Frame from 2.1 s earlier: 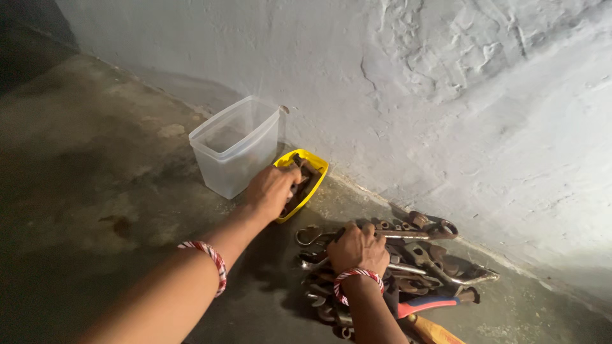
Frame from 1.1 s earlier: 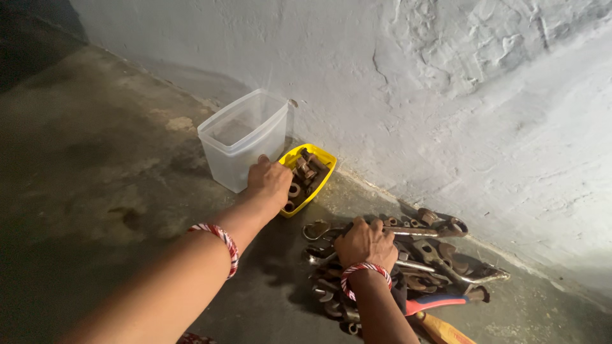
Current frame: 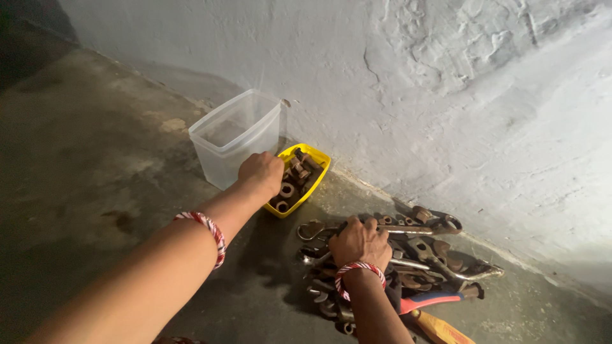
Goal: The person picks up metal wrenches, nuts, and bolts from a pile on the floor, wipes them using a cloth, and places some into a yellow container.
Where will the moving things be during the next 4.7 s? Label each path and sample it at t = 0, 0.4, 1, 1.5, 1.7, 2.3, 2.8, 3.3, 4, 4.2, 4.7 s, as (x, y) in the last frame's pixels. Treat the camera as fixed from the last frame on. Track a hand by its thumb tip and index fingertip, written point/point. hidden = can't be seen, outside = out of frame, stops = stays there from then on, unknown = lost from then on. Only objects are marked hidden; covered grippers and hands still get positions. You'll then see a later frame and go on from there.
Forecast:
dark cloth: (392, 290) (389, 293) (384, 298) (391, 300) (399, 295) (409, 328) outside (427, 337) stops
left hand: (271, 177)/(273, 177) (358, 201)/(356, 208) (384, 217)/(382, 214) (380, 202)/(374, 197) (368, 199)/(367, 195) (400, 291)/(408, 274) (423, 318)/(437, 300) (397, 299)/(417, 281) (400, 290)/(416, 273) (408, 300)/(426, 289) (430, 312)/(430, 292)
right hand: (341, 238)/(351, 228) (336, 238)/(352, 222) (341, 238)/(354, 231) (343, 237)/(357, 226) (338, 243)/(354, 223) (416, 303)/(420, 283) (450, 292)/(436, 287) (416, 320)/(439, 277) (428, 311)/(437, 278) (431, 310)/(438, 290) (451, 302)/(446, 286)

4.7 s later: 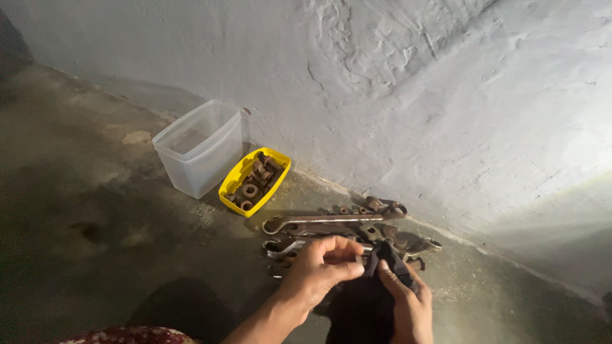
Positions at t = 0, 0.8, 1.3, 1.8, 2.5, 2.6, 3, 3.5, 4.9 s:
dark cloth: (368, 291) (364, 289) (364, 291) (372, 292) (370, 295) (369, 295) (365, 289) (368, 289) (380, 286)
left hand: (361, 270)/(362, 256) (353, 254)/(359, 260) (349, 255)/(358, 252) (358, 260)/(370, 250) (360, 253)/(365, 243) (357, 247)/(364, 246) (362, 259)/(361, 247) (366, 261)/(361, 250) (367, 260)/(376, 253)
right hand: (383, 265)/(382, 254) (368, 271)/(374, 258) (360, 271)/(376, 250) (379, 268)/(386, 252) (386, 263)/(383, 252) (386, 263)/(383, 251) (365, 267)/(379, 249) (367, 265)/(379, 255) (384, 266)/(391, 248)

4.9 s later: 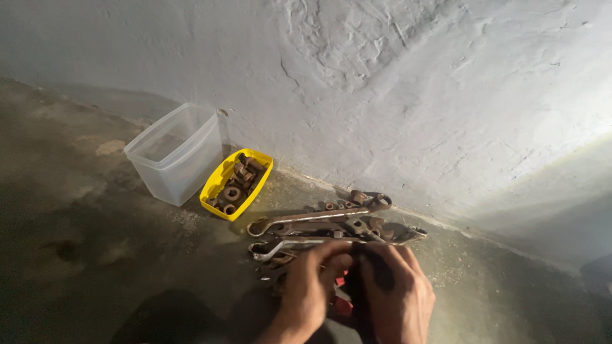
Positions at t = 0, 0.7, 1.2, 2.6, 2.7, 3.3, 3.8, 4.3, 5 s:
dark cloth: (361, 284) (352, 285) (352, 288) (339, 288) (344, 286) (335, 288) (350, 289) (349, 289) (344, 286)
left hand: (348, 258)/(357, 250) (343, 260)/(340, 249) (342, 249)/(342, 234) (339, 251)/(335, 238) (339, 257)/(335, 234) (333, 255)/(334, 236) (347, 263)/(345, 252) (349, 262)/(340, 251) (346, 262)/(343, 247)
right hand: (364, 263)/(371, 244) (353, 263)/(359, 250) (366, 262)/(360, 249) (343, 268)/(351, 254) (355, 264)/(359, 254) (339, 268)/(348, 256) (362, 261)/(370, 251) (361, 261)/(369, 251) (356, 265)/(363, 254)

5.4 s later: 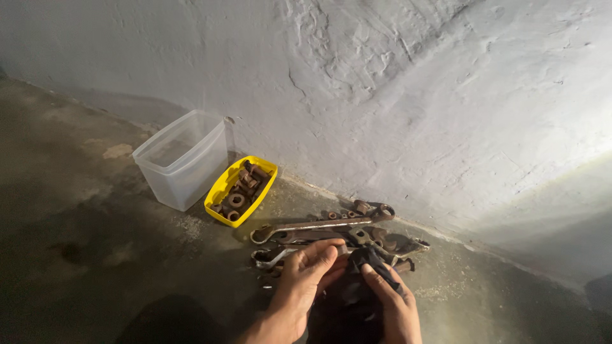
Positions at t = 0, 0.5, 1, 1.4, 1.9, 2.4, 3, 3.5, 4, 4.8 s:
dark cloth: (351, 296) (356, 297) (347, 297) (360, 298) (322, 291) (288, 260) (287, 251) (290, 237) stops
small rusty metal nut: (342, 250) (353, 260) (356, 265) (358, 269) hidden hidden hidden hidden hidden hidden
left hand: (336, 253)/(343, 245) (349, 261)/(356, 250) (345, 261)/(350, 253) (352, 265)/(358, 258) (320, 247)/(323, 238) (279, 238)/(283, 228) (277, 235)/(272, 225) (275, 219)/(268, 213) (246, 192)/(253, 186) (245, 200)/(253, 199)
right hand: (371, 271)/(365, 257) (371, 272)/(369, 257) (352, 274)/(362, 260) (369, 271)/(374, 262) (325, 270)/(335, 253) (294, 244)/(295, 226) (282, 260)/(294, 234) (290, 248)/(300, 223) stops

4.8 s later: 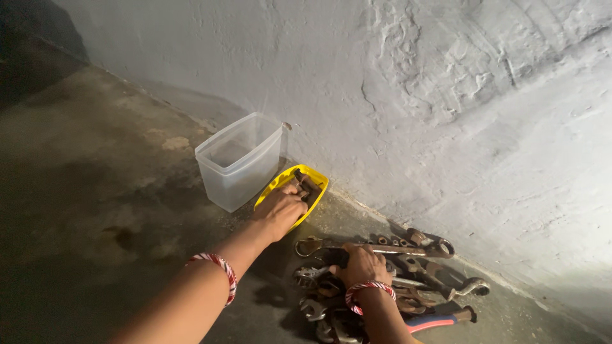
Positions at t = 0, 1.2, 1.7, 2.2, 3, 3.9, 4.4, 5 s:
dark cloth: (336, 258) (335, 257) (335, 257) (334, 257) (354, 263) stops
left hand: (291, 212)/(300, 213) (266, 210)/(274, 204) (268, 220)/(276, 212) (271, 216)/(270, 214) (339, 242)/(344, 241) (375, 242)/(383, 241) (369, 239)/(374, 240) (364, 241)/(377, 242)
right hand: (332, 273)/(343, 248) (331, 273)/(343, 248) (332, 273)/(343, 248) (331, 273)/(343, 248) (343, 267)/(356, 248) stops

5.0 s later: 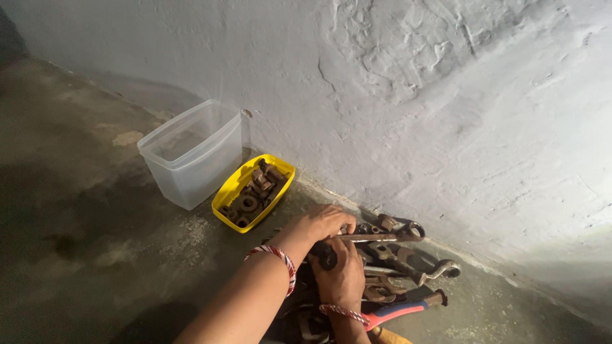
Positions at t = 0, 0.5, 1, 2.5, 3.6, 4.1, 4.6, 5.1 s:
dark cloth: (324, 254) (324, 251) (322, 252) outside outside outside stops
small dark metal socket: hidden (338, 226) (315, 210) (365, 334) hidden hidden (376, 303) hidden
left hand: (335, 228)/(348, 228) (337, 235)/(342, 231) (319, 218)/(321, 211) outside/(383, 324) (370, 313)/(371, 311) (365, 310)/(366, 304) (373, 315)/(378, 300) (372, 314)/(373, 297)
right hand: (312, 258)/(327, 240) (312, 255)/(327, 239) (311, 254)/(325, 240) (394, 331)/(391, 316) (387, 329)/(395, 302) (383, 315)/(388, 309) (408, 312)/(402, 299) (381, 321)/(389, 303)

